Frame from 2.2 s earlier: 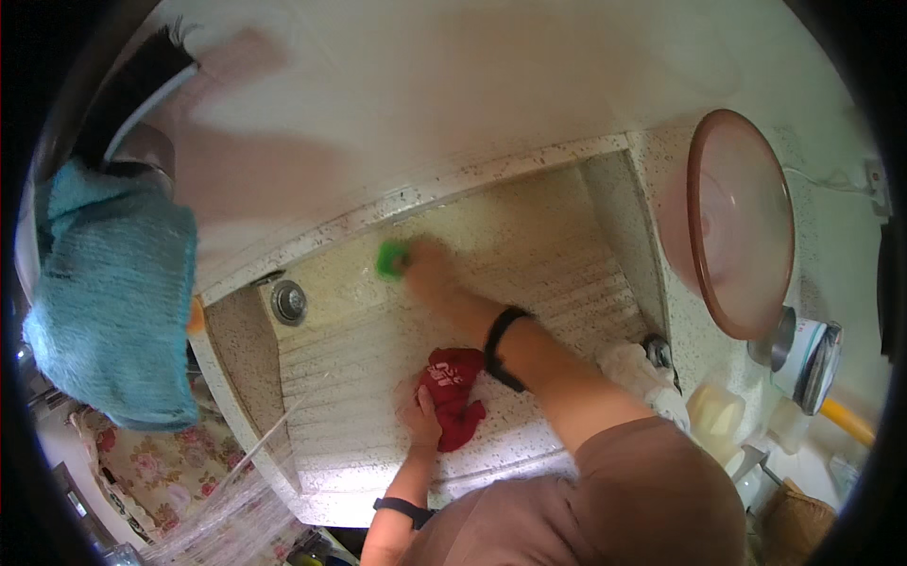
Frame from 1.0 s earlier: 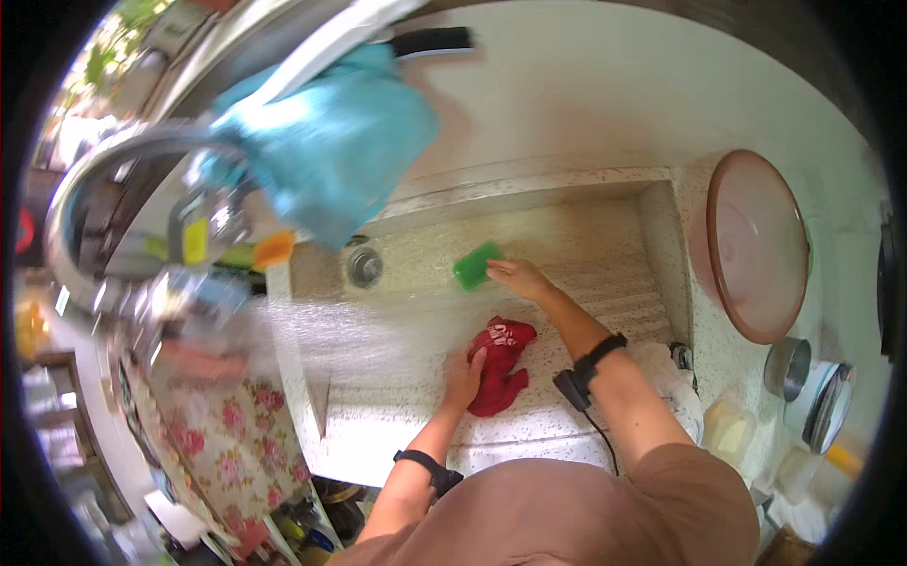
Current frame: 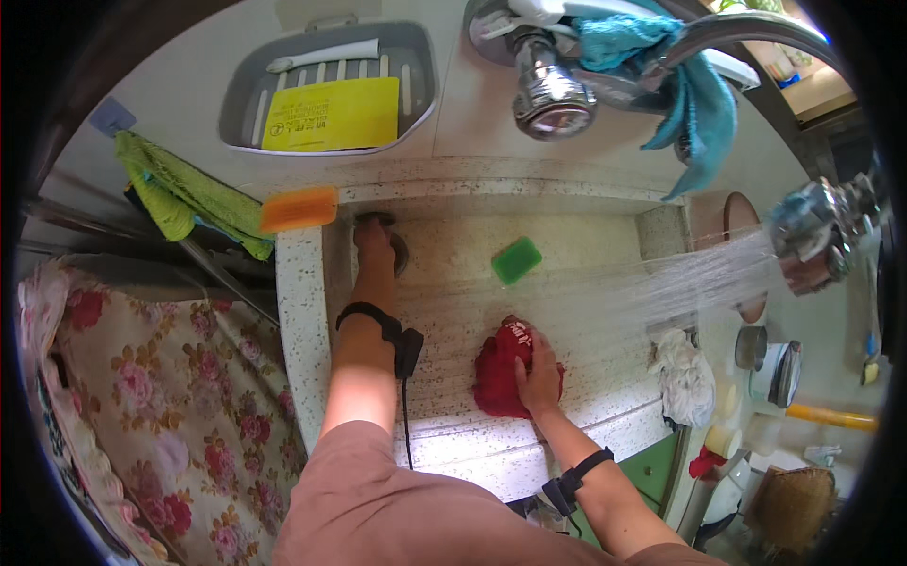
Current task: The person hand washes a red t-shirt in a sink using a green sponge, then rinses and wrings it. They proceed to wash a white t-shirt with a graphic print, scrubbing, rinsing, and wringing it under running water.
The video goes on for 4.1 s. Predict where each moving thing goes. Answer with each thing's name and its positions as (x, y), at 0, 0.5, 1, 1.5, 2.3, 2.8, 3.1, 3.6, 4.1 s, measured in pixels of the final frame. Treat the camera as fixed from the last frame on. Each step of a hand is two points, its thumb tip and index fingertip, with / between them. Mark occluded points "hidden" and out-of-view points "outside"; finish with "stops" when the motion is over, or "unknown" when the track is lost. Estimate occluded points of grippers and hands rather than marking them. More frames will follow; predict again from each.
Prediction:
red t-shirt: (510, 368) (510, 371) (500, 374) (490, 374) (371, 400) stops
white t-shirt with graphic print: (683, 376) (683, 376) (683, 376) (665, 363) (411, 436) (562, 367) (673, 320) (681, 459) (681, 459)
dark blue plaid garment: hidden hidden hidden (665, 409) (542, 403) (542, 403) (472, 312) (454, 411) (443, 423)
metal drain stopper: (376, 219) (384, 254) stops
chrome faucet spout with spray head: (819, 233) (819, 233) (819, 233) (819, 233) (819, 233) (819, 233) (819, 233) (780, 192) (527, 2)
left hand: (368, 221)/(370, 220) (384, 246)/(386, 256) (509, 318)/(501, 295) (477, 377)/(470, 323) (455, 440)/(434, 390) (522, 376)/(512, 338) (458, 347)/(451, 315) (445, 446)/(430, 433) (445, 434)/(431, 421)
right hand: (520, 359)/(538, 328) (521, 362)/(539, 332) (519, 360)/(533, 333) (671, 381)/(695, 352) (455, 453)/(431, 414) (609, 388)/(606, 362) (693, 331)/(692, 302) (798, 236)/(766, 146) outside/(627, 14)

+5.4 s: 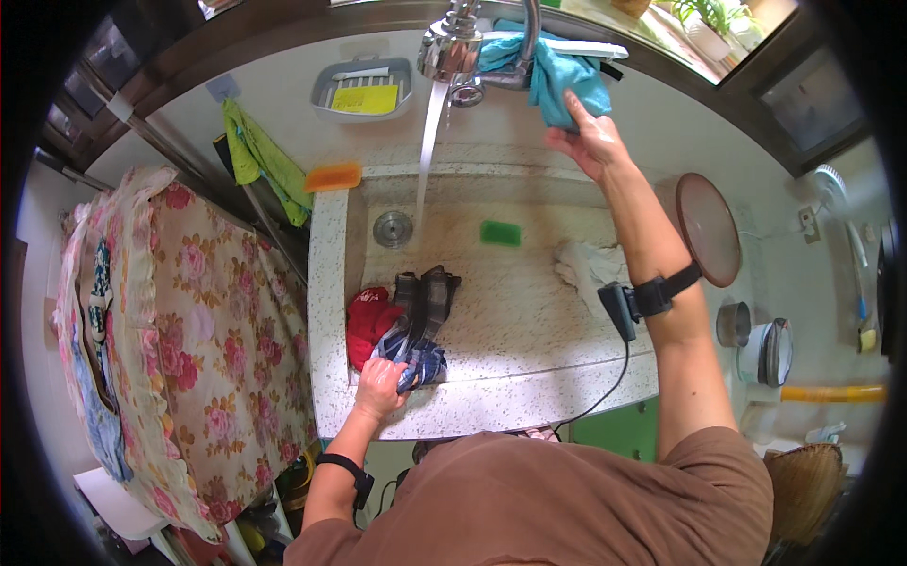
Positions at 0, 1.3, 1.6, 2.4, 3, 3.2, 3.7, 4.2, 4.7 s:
green sponge: (500, 232) (496, 228) (523, 257) (367, 92) stops
white t-shirt with graphic print: (588, 272) (588, 272) (588, 272) (595, 271) (596, 271) (586, 269) (495, 242) (495, 242) (484, 246)
dark blue plaid garment: (418, 328) (417, 319) (416, 322) (415, 327) (427, 312) (425, 320) (393, 328) (371, 333) (376, 309)
left hand: (406, 386)/(404, 367) (407, 390)/(401, 373) (404, 390)/(403, 371) (414, 383)/(411, 360) (433, 367)/(430, 333) (503, 356)/(494, 333) (436, 312)/(430, 298) (355, 311)/(358, 292) (421, 382)/(419, 354)
right hand: (558, 98)/(557, 108) (500, 232)/(502, 232) (527, 261)/(528, 250) (369, 185)/(361, 163) (589, 292)/(605, 267) (553, 293)/(562, 277) (552, 305)/(548, 298) (538, 296)/(532, 285) (551, 271)/(546, 265)

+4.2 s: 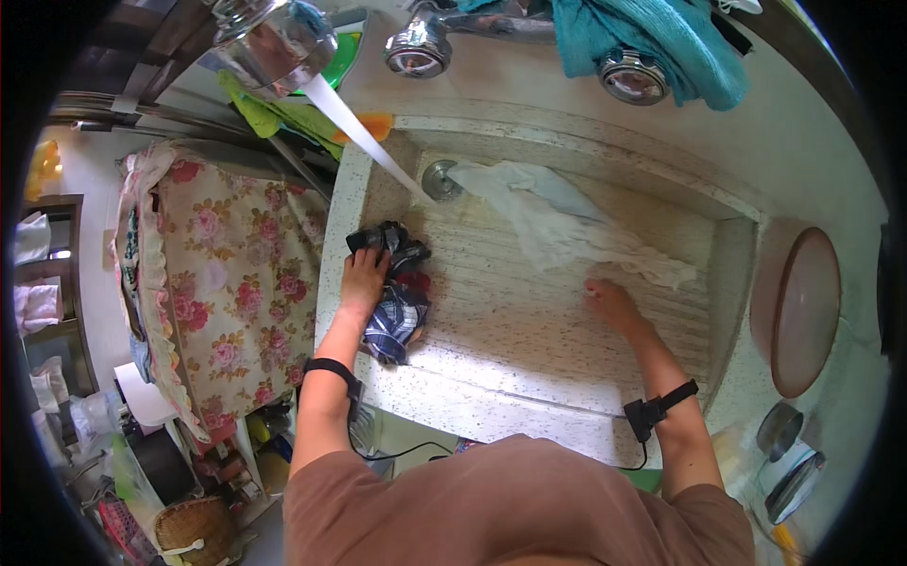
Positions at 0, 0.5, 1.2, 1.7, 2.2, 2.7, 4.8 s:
white t-shirt with graphic print: (560, 219) (550, 219) (576, 232) (606, 263) (598, 271) (568, 314) (589, 215)
dark blue plaid garment: (393, 290) (395, 271) (414, 287) (408, 285) (412, 303) stops
left hand: (375, 268)/(383, 248) (417, 359)/(425, 330) (565, 263)/(567, 256) (451, 288)/(441, 272) (594, 336)/(593, 299) (584, 348)/(581, 311) (545, 229)/(537, 192)
right hand: (587, 300)/(588, 283) (620, 271)/(617, 261) (619, 250)/(630, 228) (590, 289)/(591, 280) (627, 281)/(632, 268) (572, 312)/(573, 302) (638, 250)/(636, 232)

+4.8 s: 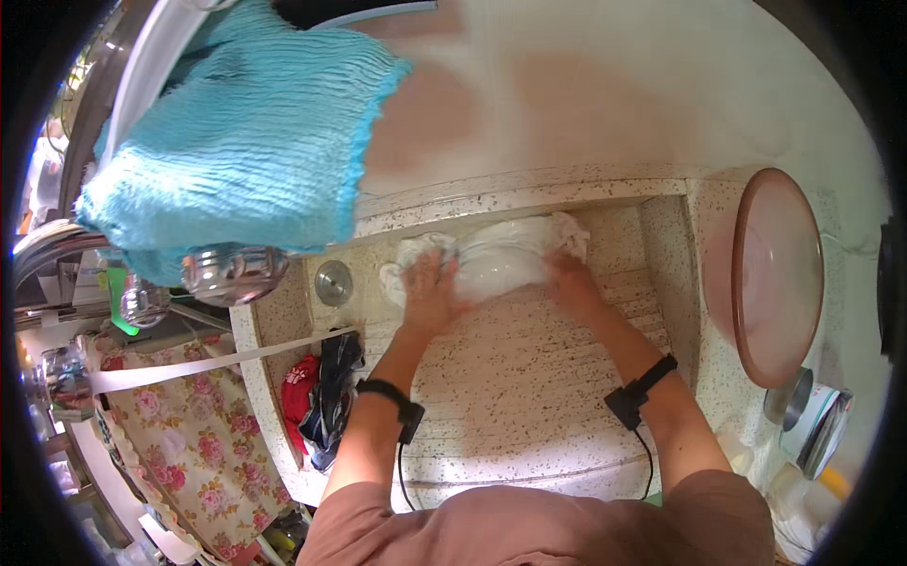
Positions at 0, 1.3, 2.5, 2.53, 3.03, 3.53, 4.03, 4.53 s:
white t-shirt with graphic print: (492, 259) (445, 372) (474, 344) (473, 349) (448, 374) (448, 375) (449, 372) (425, 382)
left hand: (450, 294)/(428, 258) (477, 438)/(469, 412) (476, 445)/(472, 424) (476, 444)/(472, 424) (468, 447)/(471, 427) (470, 446)/(472, 427) (469, 447)/(468, 428) (462, 444)/(463, 424)
right hand: (558, 277)/(549, 258) (457, 349)/(442, 330) (530, 249)/(534, 230) (517, 259)/(519, 239) (475, 340)/(485, 330) (465, 314)/(473, 315) (477, 332)/(461, 313) (438, 351)/(443, 347)

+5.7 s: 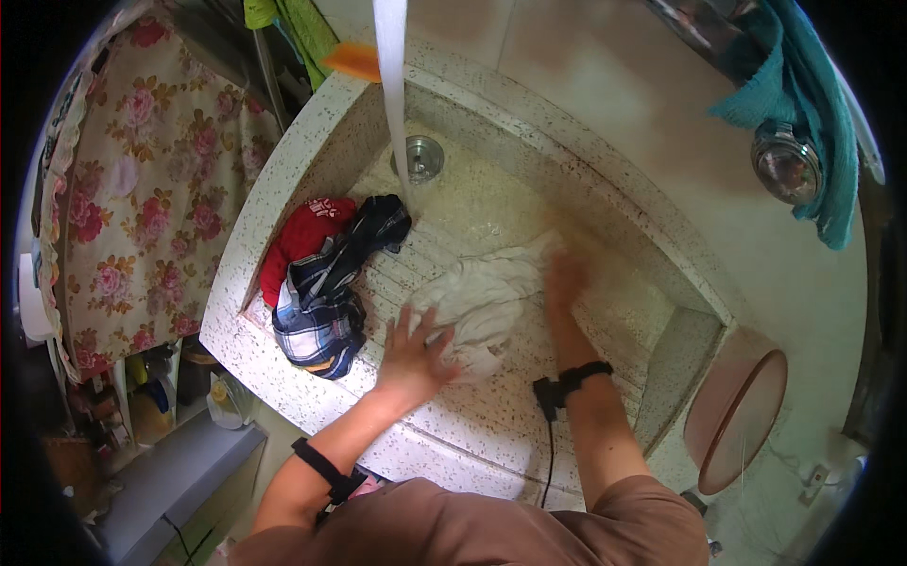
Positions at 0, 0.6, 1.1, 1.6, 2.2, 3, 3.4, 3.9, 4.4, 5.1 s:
white t-shirt with graphic print: (479, 300) (462, 321) (456, 307) (475, 307) (466, 313) (452, 321) (468, 327) (546, 307) (535, 296) (739, 354)
left hand: (445, 367)/(447, 326) (451, 393)/(447, 355) (449, 391)/(445, 352) (443, 388)/(439, 350) (445, 386)/(438, 347) (448, 391)/(445, 356) (448, 388)/(443, 356) (459, 309)/(459, 292) (454, 337)/(470, 331) (551, 2)/outside
right hand: (547, 264)/(569, 256) (451, 262)/(454, 256) (482, 233)/(489, 230) (536, 272)/(539, 272) (466, 249)/(468, 222) (436, 310)/(446, 301) (430, 335)/(440, 329) (650, 260)/(639, 269) (635, 351)/(643, 347) (815, 410)/(822, 411)

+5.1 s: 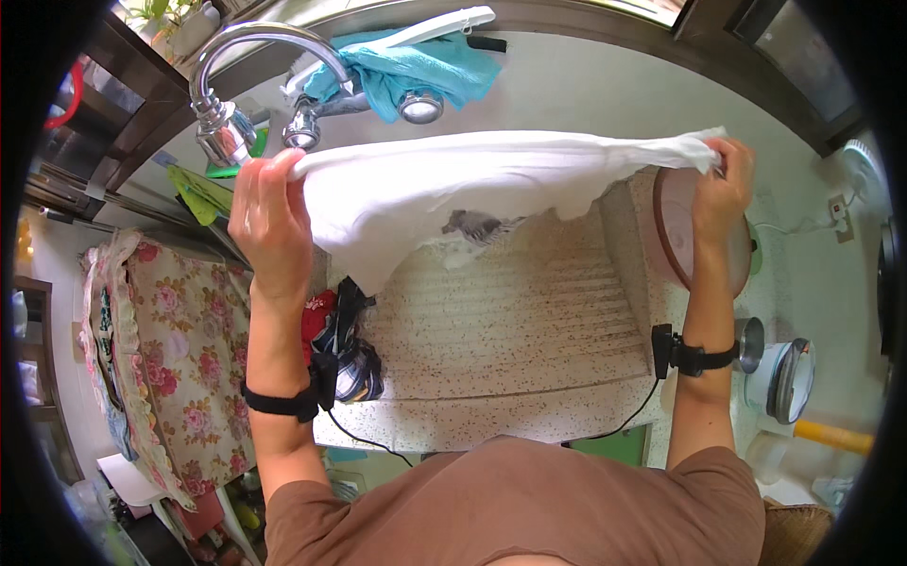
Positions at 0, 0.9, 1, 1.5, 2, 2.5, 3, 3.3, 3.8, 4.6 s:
white t-shirt with graphic print: (475, 191) (490, 318) (495, 302) (497, 296) (491, 298) (483, 329) (488, 332) (466, 323) (474, 320) (462, 315)
left hand: (298, 175)/(299, 160) (469, 270)/(457, 246) (461, 256)/(446, 234) (466, 293)/(438, 282) (490, 362)/(475, 330) (486, 365)/(475, 339) (484, 368)/(471, 341) (478, 363)/(467, 334) (454, 360)/(434, 324) (498, 331)/(479, 304)
right hand: (700, 156)/(706, 150) (517, 265)/(516, 239) (528, 249)/(530, 223) (524, 293)/(531, 272) (499, 270)/(511, 243) (466, 323)/(467, 317) (465, 336)/(472, 332) (439, 288)/(451, 287) (467, 235)/(475, 237) (484, 252)/(495, 230)

